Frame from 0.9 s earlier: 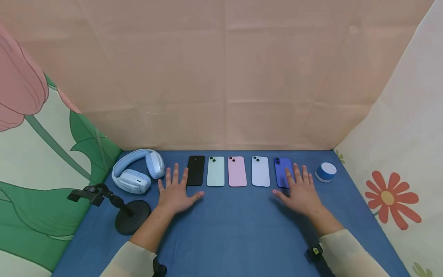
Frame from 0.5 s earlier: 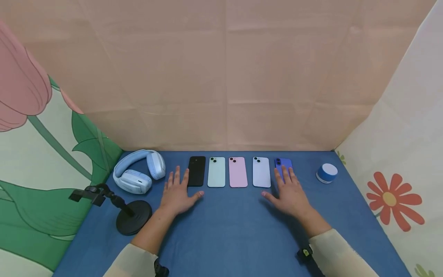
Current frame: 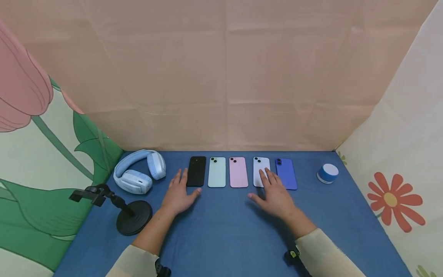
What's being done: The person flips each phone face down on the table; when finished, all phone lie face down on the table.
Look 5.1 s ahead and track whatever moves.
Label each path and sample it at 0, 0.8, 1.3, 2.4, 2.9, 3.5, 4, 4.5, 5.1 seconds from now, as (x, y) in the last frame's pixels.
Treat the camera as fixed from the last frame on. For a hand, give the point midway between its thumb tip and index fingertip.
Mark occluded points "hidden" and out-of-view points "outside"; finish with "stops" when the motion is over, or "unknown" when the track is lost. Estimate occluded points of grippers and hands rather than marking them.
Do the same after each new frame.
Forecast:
right hand: (251, 182) (230, 183) (218, 181) (200, 181) (198, 184) (198, 185) (196, 185) (194, 184) (195, 179)

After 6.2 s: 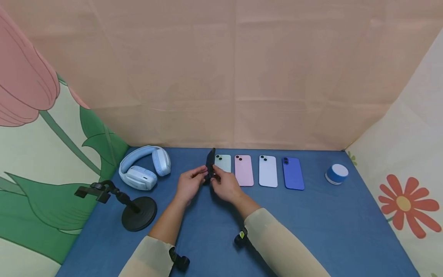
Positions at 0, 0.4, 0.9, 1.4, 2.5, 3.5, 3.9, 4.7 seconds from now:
black smartphone: (210, 166) (210, 167) (210, 167) (207, 168) (198, 169) stops
left hand: (202, 170) (200, 173) (200, 174) (196, 175) (186, 175) (185, 174) (190, 172) (201, 173)
right hand: (209, 171) (213, 172) (213, 173) (210, 174) (200, 177) (201, 177) (204, 176) (219, 174)

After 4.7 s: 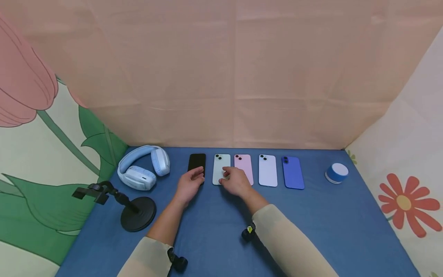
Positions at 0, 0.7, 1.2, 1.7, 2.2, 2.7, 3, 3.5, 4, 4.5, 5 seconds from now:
left hand: (201, 173) (207, 173) (211, 174) (209, 174) (205, 173) (203, 168) (203, 167) (206, 166) (212, 166) (213, 170) (213, 171)
right hand: (218, 174) (225, 174) (225, 175) (225, 174) (221, 174) (218, 173) (216, 173) (217, 171) (219, 167) (223, 167) (227, 168)

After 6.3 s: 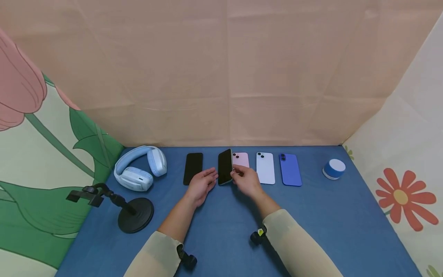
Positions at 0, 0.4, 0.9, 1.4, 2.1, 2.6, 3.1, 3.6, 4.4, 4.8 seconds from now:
mint green smartphone: (225, 167) (223, 167) (218, 167) (216, 167) stops
right hand: (229, 169) (226, 170) (222, 171) (220, 171) (220, 172) (219, 173) (224, 174) (232, 173) (241, 173) (244, 175)

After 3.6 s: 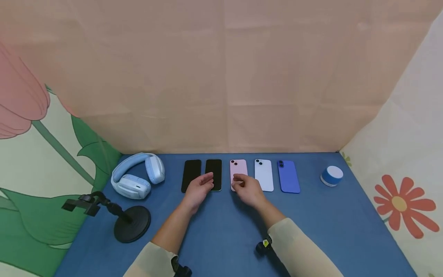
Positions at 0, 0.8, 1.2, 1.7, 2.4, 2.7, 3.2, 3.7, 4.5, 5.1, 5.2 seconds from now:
left hand: (210, 179) (218, 180) (222, 180) (226, 181) (227, 181) (225, 180) (221, 177) (220, 173) (226, 173) (228, 176) (228, 177)
right hand: (231, 179) (240, 180) (243, 182) (244, 182) (244, 183) (243, 182) (238, 182) (233, 181) (235, 174) (239, 173) (239, 174)

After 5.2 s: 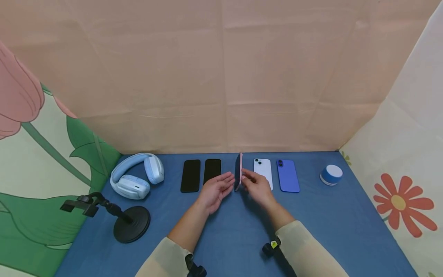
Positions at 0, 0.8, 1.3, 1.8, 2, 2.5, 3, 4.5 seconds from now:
right hand: (238, 173) (244, 175) (246, 177) (245, 178) (244, 179) (240, 180) (240, 182) (244, 181)

